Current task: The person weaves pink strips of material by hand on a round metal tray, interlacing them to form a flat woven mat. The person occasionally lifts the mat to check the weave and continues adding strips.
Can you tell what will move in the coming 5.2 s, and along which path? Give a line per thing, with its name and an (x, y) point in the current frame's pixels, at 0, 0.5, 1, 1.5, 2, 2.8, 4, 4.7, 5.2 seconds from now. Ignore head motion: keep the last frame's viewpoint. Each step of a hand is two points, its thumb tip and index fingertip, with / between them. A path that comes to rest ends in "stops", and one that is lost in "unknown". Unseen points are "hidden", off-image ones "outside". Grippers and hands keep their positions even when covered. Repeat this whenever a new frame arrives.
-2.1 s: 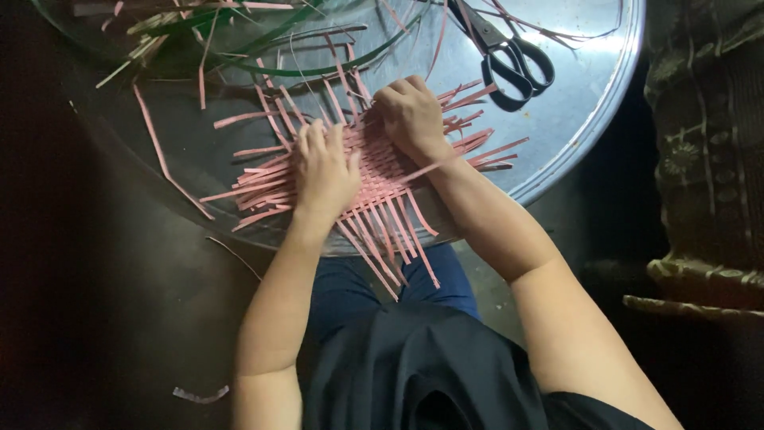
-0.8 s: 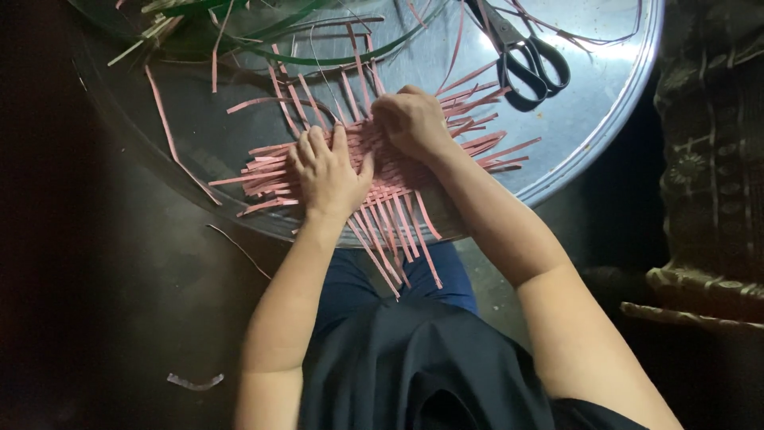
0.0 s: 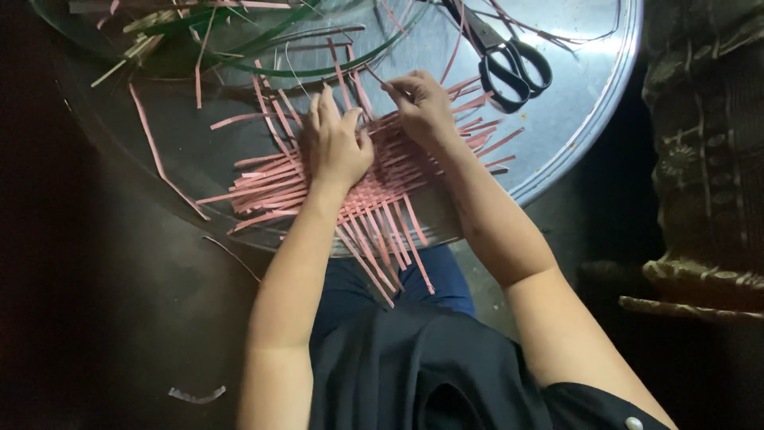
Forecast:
long pink weaving strip: (406, 96) (411, 110) (411, 108) (409, 111) (406, 109) (404, 107) (403, 100) (380, 108) (386, 114)
left hand: (360, 133)/(359, 115) (371, 135)/(360, 112) (375, 134)/(360, 110) (370, 132)/(362, 115) (351, 121)/(352, 101) (358, 125)/(363, 106) (354, 118)/(342, 87) (330, 109)/(334, 114) (327, 108)/(330, 115)
right hand: (386, 85)/(382, 89) (387, 111)/(391, 123) (387, 106)/(395, 111) (376, 108)/(377, 113) (383, 109)/(373, 111) (385, 105)/(374, 106) (364, 103)/(357, 84) (385, 68)/(381, 68) (355, 114)/(345, 108)

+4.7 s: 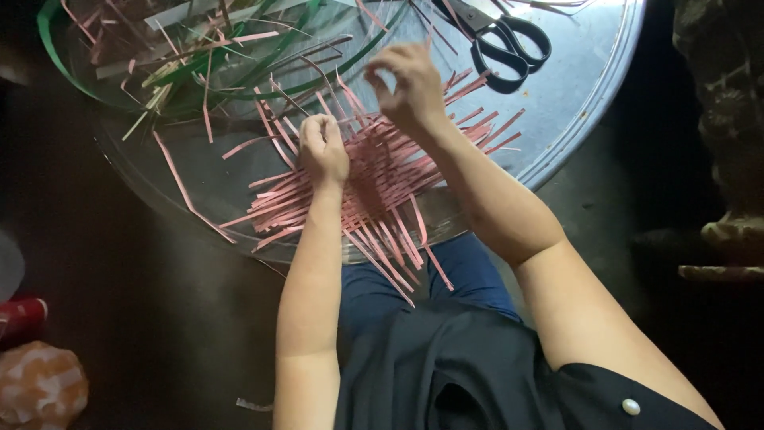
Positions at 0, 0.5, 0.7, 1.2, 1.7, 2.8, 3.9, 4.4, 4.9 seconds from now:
pink woven mat: (371, 174) (373, 177) (374, 178) (370, 179) (369, 179) (371, 180) (363, 180) (353, 181) (359, 183)
long pink weaving strip: (376, 112) (383, 117) (383, 116) (384, 118) (386, 117) (388, 119) (380, 122) (366, 126) (372, 128)
left hand: (328, 122)/(334, 125) (324, 122)/(329, 128) (313, 121)/(315, 116) (322, 123)/(333, 120) (329, 130)/(340, 133) (332, 130)/(333, 135) (297, 138)/(302, 145) (295, 137)/(303, 145) (317, 140)/(316, 138)
right hand: (371, 74)/(367, 74) (353, 122)/(343, 119) (349, 123)/(340, 115) (351, 123)/(354, 122) (356, 114)/(362, 126) (354, 124)/(354, 125) (348, 136)/(355, 122) (324, 136)/(321, 134) (329, 130)/(327, 133)

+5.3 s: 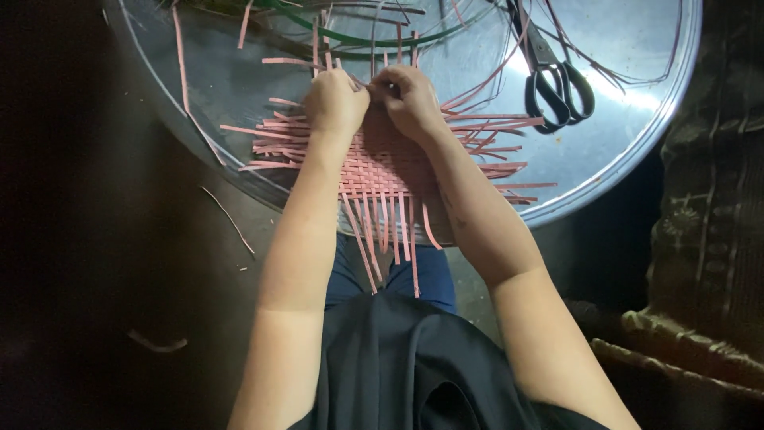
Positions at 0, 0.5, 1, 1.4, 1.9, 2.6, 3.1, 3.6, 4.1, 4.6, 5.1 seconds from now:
long pink weaving strip: (415, 102) (421, 101) (421, 103) (422, 103) (418, 103) (401, 103) stops
short pink strip scrap: (289, 61) (307, 66) (321, 66) (320, 62) (319, 56) (310, 48) (310, 48) (310, 48) (310, 48) (319, 38) (328, 44)
left hand: (361, 91)/(356, 94) (368, 83)/(365, 95) (365, 94)/(366, 97) (356, 82)/(362, 80) (352, 90)/(345, 97) (329, 90)/(328, 105) (336, 93)/(329, 92) (345, 109)/(330, 108) (336, 93)/(330, 95) (342, 100)/(340, 99) (335, 98)/(335, 101)
right hand: (373, 87)/(375, 90) (376, 82)/(376, 86) (374, 88)/(375, 90) (386, 95)/(372, 90) (380, 92)/(373, 88) (382, 93)/(376, 90) (378, 95)/(374, 89) (358, 99)/(360, 96) (363, 99)/(365, 96) stops

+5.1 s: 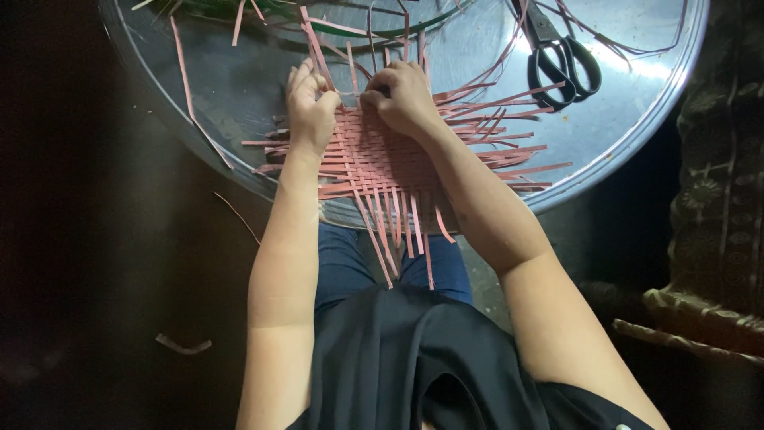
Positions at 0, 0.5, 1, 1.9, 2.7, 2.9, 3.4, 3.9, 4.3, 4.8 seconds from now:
pink woven mat: (383, 148) (384, 148) (383, 147) (386, 148) (386, 147) (394, 145) stops
short pink strip scrap: (325, 43) (322, 34) (325, 26) stops
left hand: (336, 96)/(336, 99) (326, 97)/(344, 92) (327, 87)/(334, 84) (309, 106)/(306, 117) (378, 130)/(362, 93) (383, 135)/(363, 98) (383, 137)/(378, 92) (399, 130)/(381, 87) (405, 124)/(388, 89) (401, 130)/(387, 100)
right hand: (361, 93)/(366, 96) (362, 91)/(368, 94) (361, 92)/(367, 92) (351, 112)/(366, 97) (371, 102)/(365, 92) (419, 71)/(419, 65) (447, 86)/(445, 87) (437, 90)/(435, 86) (438, 88)/(432, 90) (442, 87)/(446, 54)

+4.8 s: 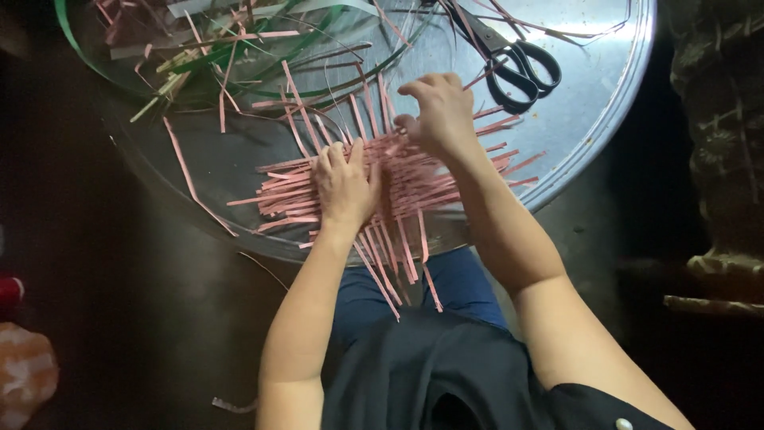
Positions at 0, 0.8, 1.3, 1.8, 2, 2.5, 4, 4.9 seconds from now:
long pink weaving strip: (375, 139) (375, 139) (373, 138) (370, 137) (370, 138) (371, 138) (351, 147) (355, 145)
left hand: (379, 166)/(359, 142) (378, 173)/(359, 141) (377, 167)/(354, 148) (358, 158)/(353, 141) (361, 157)/(352, 143) (360, 154)/(351, 146) (284, 168)/(287, 173) (349, 181)/(348, 169)
right hand: (404, 121)/(400, 91) (374, 305)/(356, 280) (364, 186)/(344, 148) (373, 165)/(360, 135) (365, 165)/(363, 132) (367, 169)/(371, 144) (361, 173)/(367, 138) (364, 172)/(369, 137)

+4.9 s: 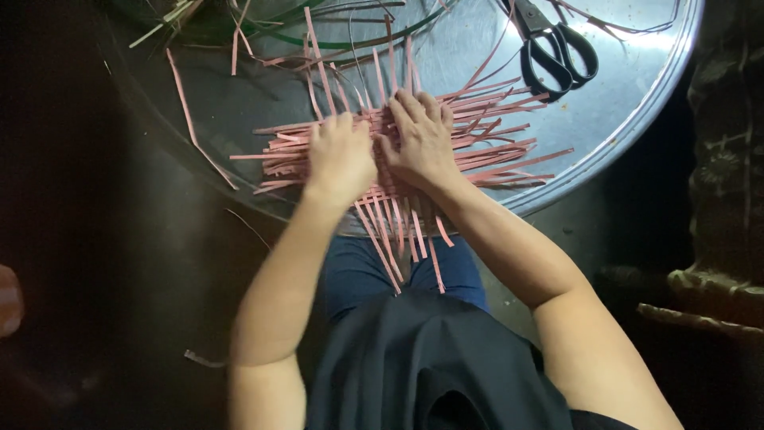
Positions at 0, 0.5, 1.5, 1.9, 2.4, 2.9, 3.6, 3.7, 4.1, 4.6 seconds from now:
short pink strip scrap: (289, 60) (289, 60) (289, 60) (289, 60) (289, 60) (294, 63) (293, 63) (291, 52) (217, 25) (217, 25)
left hand: (363, 149)/(363, 136) (384, 148)/(362, 108) (389, 146)/(363, 113) (371, 145)/(363, 120) (371, 143)/(363, 118) (377, 142)/(358, 116) (361, 144)/(357, 120) (378, 143)/(360, 116) (387, 140)/(360, 113) (385, 137)/(365, 110)
right hand: (380, 142)/(391, 104) (389, 135)/(397, 99) (392, 133)/(394, 109) (368, 124)/(362, 108) (376, 132)/(362, 109) (336, 59)/(326, 60) (325, 60)/(337, 56) (340, 49)/(337, 52) outside (476, 31)/outside

